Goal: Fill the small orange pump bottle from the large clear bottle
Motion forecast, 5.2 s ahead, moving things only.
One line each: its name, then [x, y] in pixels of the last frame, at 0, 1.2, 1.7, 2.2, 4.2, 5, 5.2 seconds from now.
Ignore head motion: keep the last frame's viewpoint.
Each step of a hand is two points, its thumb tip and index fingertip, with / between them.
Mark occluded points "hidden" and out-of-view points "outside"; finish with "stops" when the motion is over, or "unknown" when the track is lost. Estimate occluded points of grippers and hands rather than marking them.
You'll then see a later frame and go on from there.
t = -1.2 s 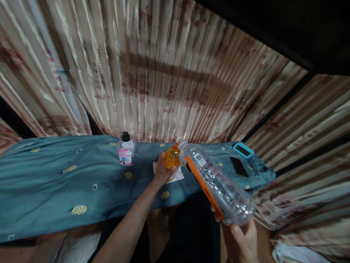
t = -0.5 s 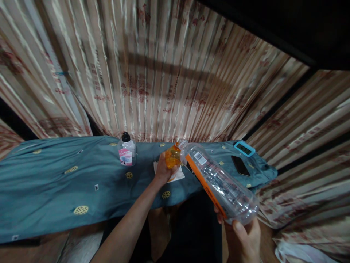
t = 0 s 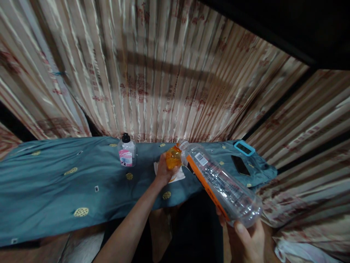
right hand: [235, 214]/[241, 191] [230, 215]/[239, 190] [230, 216]/[236, 191] [234, 217]/[239, 191] [233, 213]/[236, 197] [235, 209]/[232, 197] [236, 210]/[232, 197]

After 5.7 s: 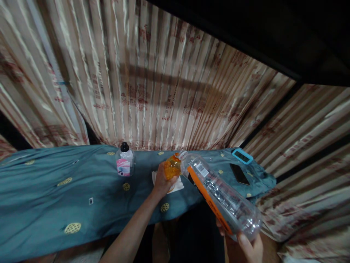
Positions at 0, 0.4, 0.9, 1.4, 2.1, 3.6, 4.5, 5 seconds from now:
large clear bottle with orange label: [220, 196] [222, 196] [222, 196] [221, 196] [220, 195] [221, 195] [209, 183] [155, 182]
left hand: [175, 176]/[170, 164] [175, 177]/[170, 165] [176, 176]/[171, 166] [175, 176]/[170, 166] [175, 176]/[170, 164] [175, 175]/[171, 163] [179, 179]/[165, 158] [173, 207]/[166, 183]
right hand: [237, 225]/[234, 210] [238, 226]/[236, 205] [237, 226]/[238, 207] [236, 226]/[237, 205] [235, 225]/[240, 201] [235, 226]/[239, 203] [236, 212]/[228, 199] [189, 201]/[173, 203]

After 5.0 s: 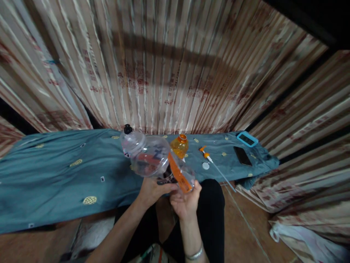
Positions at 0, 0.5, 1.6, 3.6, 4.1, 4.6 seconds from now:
large clear bottle with orange label: [160, 162] [134, 156] [139, 154] [140, 157] stops
orange pump head with tube: [208, 156] [208, 156] [208, 156] hidden [254, 112] [187, 127]
left hand: [179, 184]/[170, 163] [146, 165]/[135, 160] [148, 164]/[125, 148] [168, 180]/[162, 167] [166, 180]/[161, 166] [179, 159]/[168, 142]
right hand: [193, 179]/[177, 180] [153, 169]/[133, 182] [189, 185]/[191, 181] unknown

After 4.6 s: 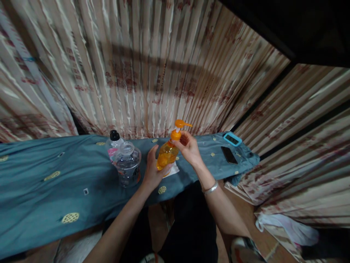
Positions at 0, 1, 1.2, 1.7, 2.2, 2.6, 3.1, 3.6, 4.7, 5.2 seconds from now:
left hand: [170, 164]/[158, 147] [174, 156]/[166, 143] stops
right hand: [170, 137]/[171, 134] [167, 144]/[166, 140] [168, 144]/[167, 142] [161, 143]/[169, 143] [163, 142]/[169, 141] [165, 143]/[169, 141] [166, 142]/[170, 140] [165, 142]/[171, 140] [164, 142]/[167, 139] [175, 151]/[178, 145]

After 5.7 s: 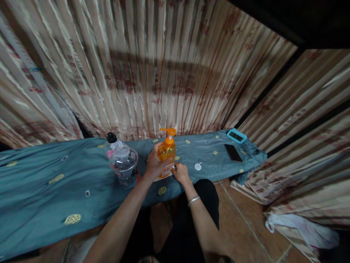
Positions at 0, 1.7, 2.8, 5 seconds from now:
small orange bottle: [167, 156] [166, 153] [166, 147] [167, 154]
white paper tissue: [167, 173] hidden [168, 161] [168, 149]
left hand: [172, 158]/[164, 143] [170, 160]/[161, 143] [153, 155]/[159, 147] [171, 149]/[166, 141]

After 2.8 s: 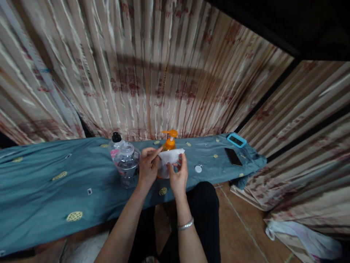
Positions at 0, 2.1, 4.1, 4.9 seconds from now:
small orange bottle: [168, 148] [168, 155] stops
white paper tissue: [170, 161] [170, 150] [163, 190] [166, 174]
left hand: [155, 155]/[161, 148] [173, 150]/[168, 142] [170, 191]/[172, 178] [154, 165]/[156, 159]
right hand: [168, 161]/[179, 153] [159, 159]/[163, 153] [164, 198]/[165, 181] [162, 183]/[162, 175]

